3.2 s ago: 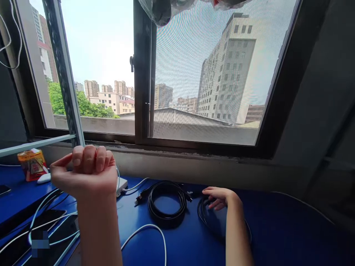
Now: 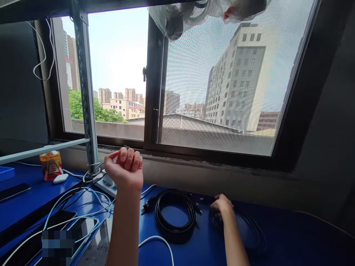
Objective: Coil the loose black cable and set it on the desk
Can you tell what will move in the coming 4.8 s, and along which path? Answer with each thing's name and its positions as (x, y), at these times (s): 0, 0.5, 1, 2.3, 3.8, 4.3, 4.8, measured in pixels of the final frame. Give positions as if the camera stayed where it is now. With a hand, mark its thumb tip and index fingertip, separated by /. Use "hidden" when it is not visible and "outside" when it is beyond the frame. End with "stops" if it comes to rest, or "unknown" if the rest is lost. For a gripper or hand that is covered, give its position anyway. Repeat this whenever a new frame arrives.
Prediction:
black cable: hidden (228, 214) (230, 210) (204, 197) (243, 204) (226, 209) (218, 198)
left hand: (118, 149)/(118, 165) (119, 148)/(119, 165) (121, 151)/(120, 165) (205, 159)/(218, 185) (229, 241)/(220, 257) (210, 169)/(217, 178) (157, 137)/(165, 144)

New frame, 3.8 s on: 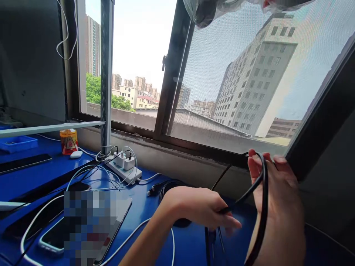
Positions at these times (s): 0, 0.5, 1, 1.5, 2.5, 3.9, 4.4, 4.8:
black cable: (255, 199) (240, 200) (236, 188) (240, 188) (231, 190) (237, 199) (233, 173) (227, 164)
left hand: (236, 229)/(225, 240) (230, 162)/(233, 173) (180, 127)/(186, 134) (209, 135)/(203, 127) (247, 204)/(229, 144) (167, 129)/(162, 118) (150, 125)/(142, 113) (143, 126)/(137, 115)
right hand: (252, 155)/(272, 163) (251, 158)/(243, 161) (244, 162)/(244, 160) (243, 156)/(251, 152) unknown

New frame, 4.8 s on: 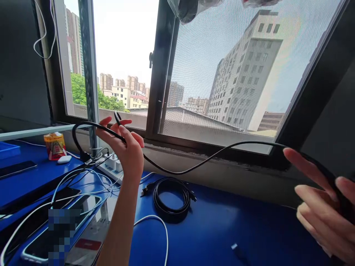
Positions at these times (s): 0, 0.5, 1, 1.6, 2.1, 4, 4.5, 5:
black cable: (211, 159) (197, 174) (195, 167) (200, 168) (201, 156) (211, 176) (208, 170) (214, 168)
left hand: (125, 125)/(118, 114) (134, 120)/(137, 126) (169, 120)/(168, 140) (175, 126)/(176, 135) (188, 135)/(181, 138) (204, 147)/(189, 137) (187, 134)/(181, 156) (185, 138)/(185, 155)

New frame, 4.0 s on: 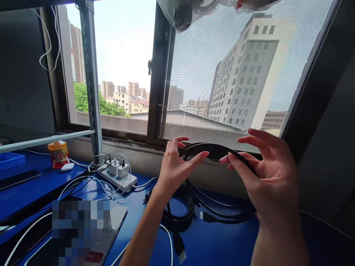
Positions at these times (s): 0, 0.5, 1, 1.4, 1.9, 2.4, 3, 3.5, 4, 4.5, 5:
black cable: (214, 181) (210, 175) (216, 173) (229, 163) (215, 154) (202, 146) (199, 155) (205, 155) (202, 155) (201, 157) (196, 160)
left hand: (204, 152)/(189, 141) (187, 139)/(182, 161) (185, 143)/(186, 160) (211, 171)/(213, 192) (206, 166)/(219, 181) (184, 140)/(190, 154) (182, 138)/(184, 146) (181, 138)/(188, 151) (176, 135)/(177, 144) (185, 136)/(185, 143) (187, 138)/(187, 149)
right hand: (227, 150)/(242, 132) (220, 155)/(247, 135) (226, 152)/(218, 140) (240, 144)/(253, 145) (241, 145)/(255, 147) (230, 140)/(231, 141) (211, 144)/(217, 135) (221, 140)/(220, 134) (216, 141)/(217, 136) (216, 141)/(220, 138) (210, 143)/(212, 133)

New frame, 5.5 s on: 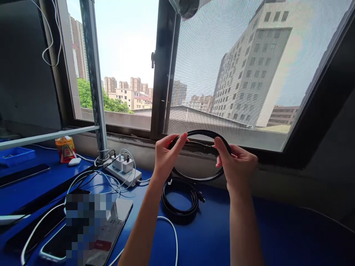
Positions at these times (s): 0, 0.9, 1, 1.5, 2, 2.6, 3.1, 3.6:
black cable: (200, 155) (224, 189) (222, 189) (199, 186) (180, 189) (179, 192) stops
left hand: (190, 133)/(188, 143) (208, 165)/(206, 172) (206, 178)/(202, 175) (181, 177)/(181, 177) (162, 185)/(166, 177) (164, 184)/(167, 178) (164, 182)/(168, 180) (165, 185)/(167, 180)
right hand: (213, 136)/(213, 150) (219, 157)/(223, 156) (218, 155)/(224, 155) (196, 166)/(194, 159) (185, 177)/(187, 175) (185, 179)/(187, 178) (189, 175)/(191, 176) (202, 177)/(202, 176)

